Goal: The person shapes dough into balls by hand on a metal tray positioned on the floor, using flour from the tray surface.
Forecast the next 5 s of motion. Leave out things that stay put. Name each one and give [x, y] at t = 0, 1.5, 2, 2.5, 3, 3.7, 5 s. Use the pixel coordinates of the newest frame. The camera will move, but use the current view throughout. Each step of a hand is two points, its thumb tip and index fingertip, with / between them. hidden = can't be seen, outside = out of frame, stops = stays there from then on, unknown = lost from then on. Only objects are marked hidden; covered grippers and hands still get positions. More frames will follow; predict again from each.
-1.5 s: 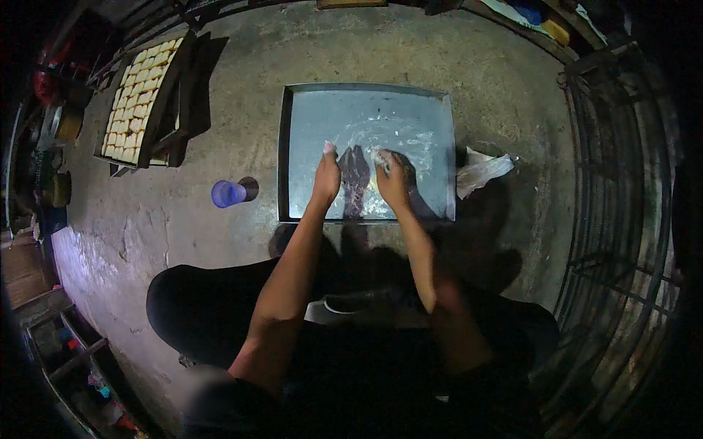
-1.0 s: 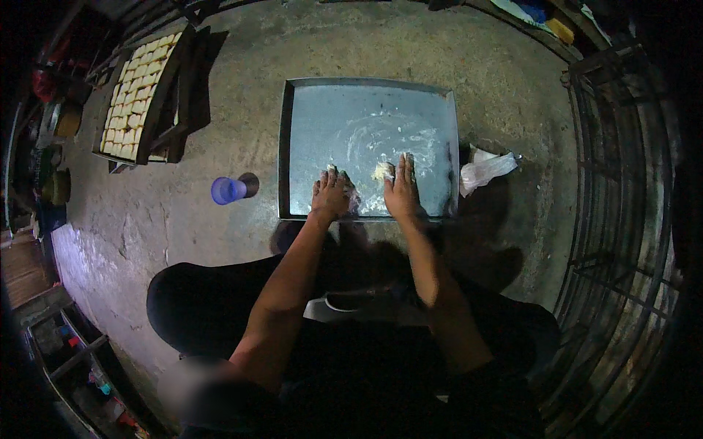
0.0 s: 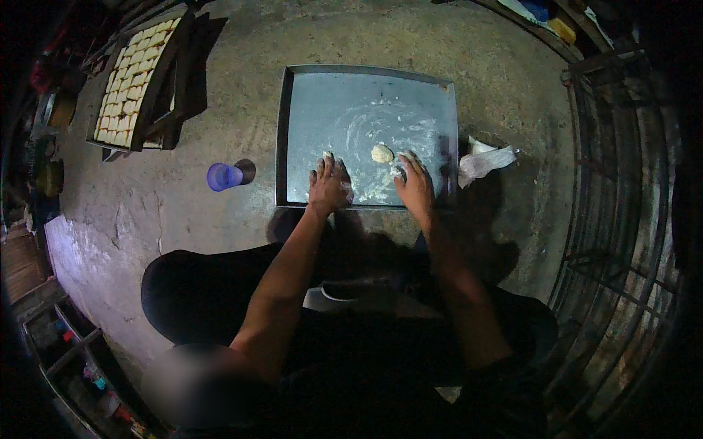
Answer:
pale lump of dough: [382, 154] [382, 154] [382, 154] [382, 154] [383, 153] [382, 157] [389, 141]
left hand: [344, 190]/[339, 161] [322, 180]/[318, 158] [326, 185]/[320, 157] [327, 184]/[318, 157] [332, 181]/[321, 157] [334, 183]/[319, 157] [333, 190]/[317, 161]
right hand: [395, 181]/[401, 157] [386, 194]/[374, 175] [370, 184]/[363, 174] [356, 187]/[346, 177] [385, 163]/[380, 147] [365, 183]/[372, 152] [389, 149]/[389, 130]

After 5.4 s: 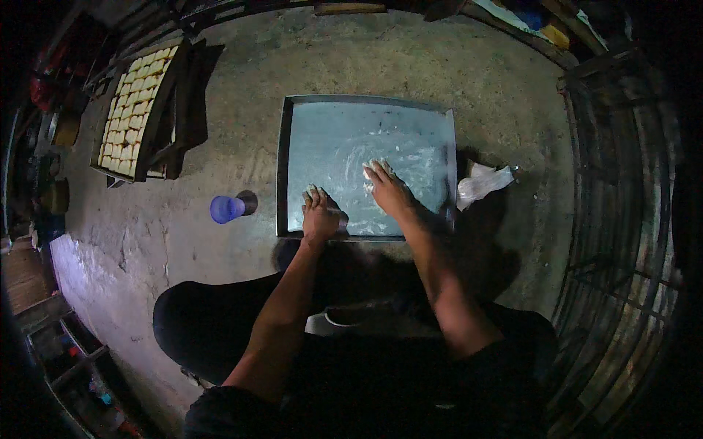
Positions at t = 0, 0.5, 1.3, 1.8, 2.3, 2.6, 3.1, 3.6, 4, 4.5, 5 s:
pale lump of dough: [376, 172] [387, 197] [364, 210] [367, 188] [370, 189] [368, 188] [365, 187] [367, 189] [360, 189] stops
left hand: [337, 214]/[319, 188] [339, 216]/[318, 188] [337, 219]/[316, 189] [344, 215]/[322, 186] [341, 215]/[320, 187] [344, 214]/[322, 186] [344, 213]/[320, 185] [342, 215]/[320, 190] [342, 217]/[319, 190] [347, 214]/[324, 187] [355, 190]/[358, 192]
right hand: [373, 185]/[365, 166] [391, 201]/[386, 185] [366, 220]/[362, 206] [390, 187]/[392, 169] [357, 217]/[357, 183] [368, 201]/[368, 178] [360, 216]/[359, 201] [346, 214]/[348, 185] [363, 199]/[361, 179] [367, 203]/[367, 183] [419, 176]/[404, 161]

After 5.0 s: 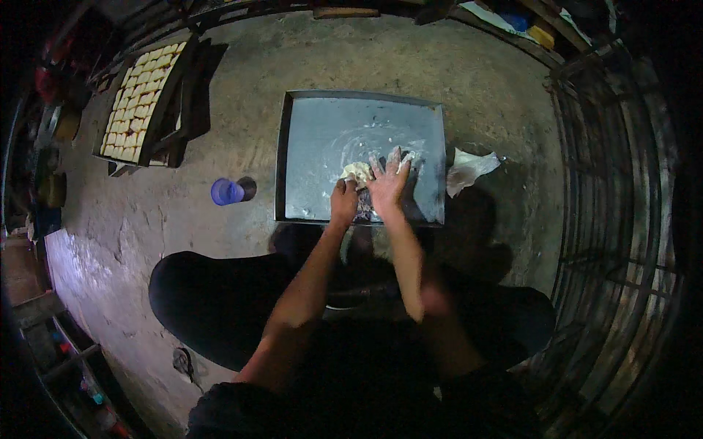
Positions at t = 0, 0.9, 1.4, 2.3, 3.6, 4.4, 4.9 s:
left hand: [352, 177]/[354, 180] [341, 190]/[336, 194] [346, 169]/[370, 177] [362, 160]/[376, 163] [377, 166]/[382, 169] [372, 174]/[372, 176] [355, 156]/[369, 164]
right hand: [411, 161]/[398, 149] [371, 173]/[368, 167] [364, 168]/[362, 166] [379, 168]/[364, 168] [395, 167]/[386, 169] [378, 172]/[370, 170] [376, 162]/[369, 162]

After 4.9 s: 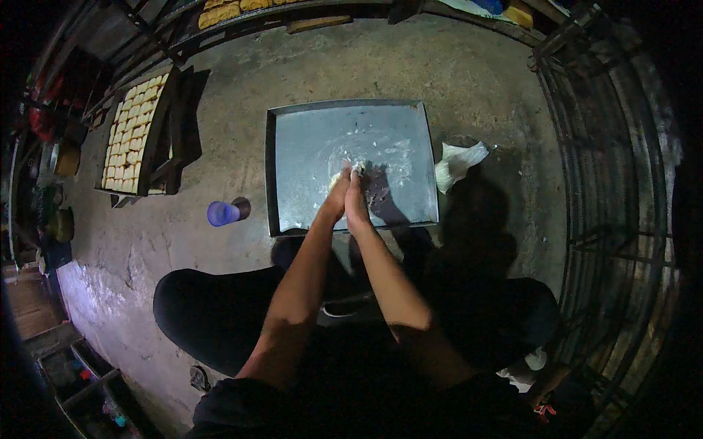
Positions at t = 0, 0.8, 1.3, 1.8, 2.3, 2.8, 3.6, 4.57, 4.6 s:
pale lump of dough: [337, 183] [337, 183] [337, 183] [337, 183] [337, 183] [337, 183] [347, 178] [356, 175] [356, 175]
left hand: [344, 165]/[360, 172] [361, 193]/[367, 191] [337, 159]/[361, 161] [354, 170]/[377, 176] [347, 215]/[336, 193] [362, 227]/[353, 207] [355, 230]/[347, 209] [332, 202]/[324, 209] [331, 202]/[324, 209]
right hand: [364, 169]/[359, 169] [404, 159]/[398, 162] [372, 171]/[356, 162] [371, 167]/[382, 158] [368, 195]/[375, 179] [370, 186]/[366, 174] [349, 190]/[351, 169] [350, 201]/[357, 191] [352, 197]/[359, 190]

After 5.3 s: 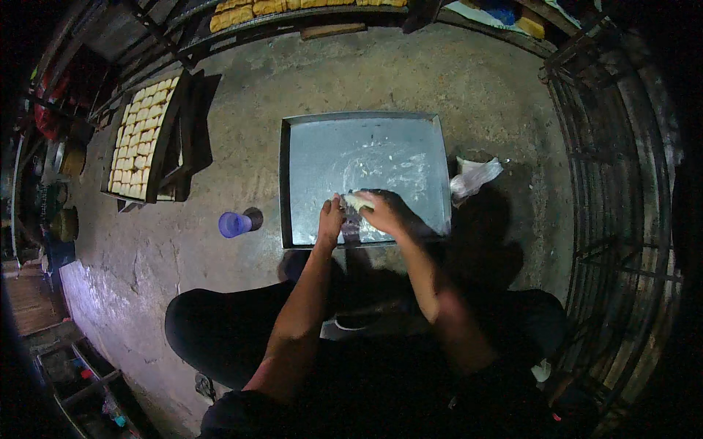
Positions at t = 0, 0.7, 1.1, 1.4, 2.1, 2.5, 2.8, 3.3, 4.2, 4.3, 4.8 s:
left hand: [335, 194]/[344, 201] [367, 184]/[385, 180] [327, 175]/[346, 173] [336, 173]/[358, 169] [334, 172]/[337, 186] [327, 168]/[345, 176] [345, 181]/[340, 179] [351, 165]/[360, 172] [367, 177]/[380, 176] [371, 180]/[381, 178] [328, 165]/[346, 166]
right hand: [362, 210]/[358, 194] [377, 170]/[389, 156] [353, 183]/[358, 164] [350, 183]/[354, 160] [334, 209]/[342, 179] [377, 187]/[382, 177] [378, 198]/[381, 196] [360, 194]/[371, 171] [379, 186]/[396, 184] [381, 182]/[403, 177] [347, 199]/[343, 193]

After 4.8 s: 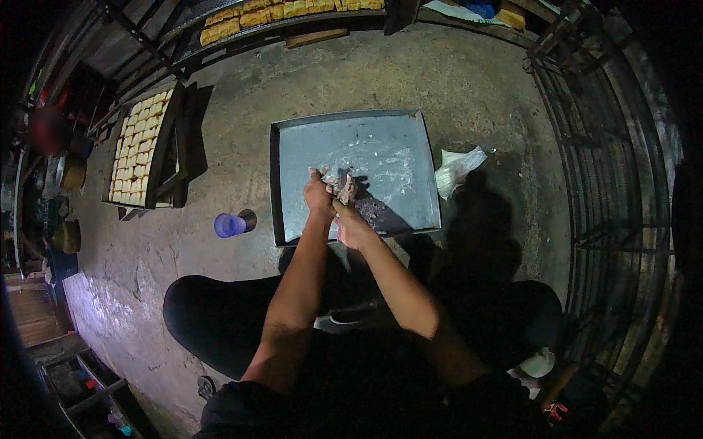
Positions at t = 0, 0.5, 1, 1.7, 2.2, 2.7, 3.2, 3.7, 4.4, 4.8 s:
pale lump of dough: [341, 190] [341, 190] [341, 190] [341, 190] [353, 181] [336, 189] [352, 206] [353, 211] [322, 204] [308, 196]
left hand: [311, 167]/[329, 168] [294, 174]/[332, 158] [338, 176]/[354, 176] [332, 212]/[329, 210] [323, 209]/[319, 210] [316, 210]/[311, 212] [322, 219]/[313, 209] [307, 196]/[303, 190] [293, 237]/[292, 227] [292, 233]/[291, 221]
right hand: [330, 198]/[328, 193] [330, 186]/[353, 174] [361, 172]/[353, 175] [370, 197]/[371, 187] [354, 192]/[348, 176] [342, 209]/[328, 196] [351, 231]/[343, 211] [358, 214]/[346, 202] [334, 213]/[320, 204] [314, 211]/[302, 208]

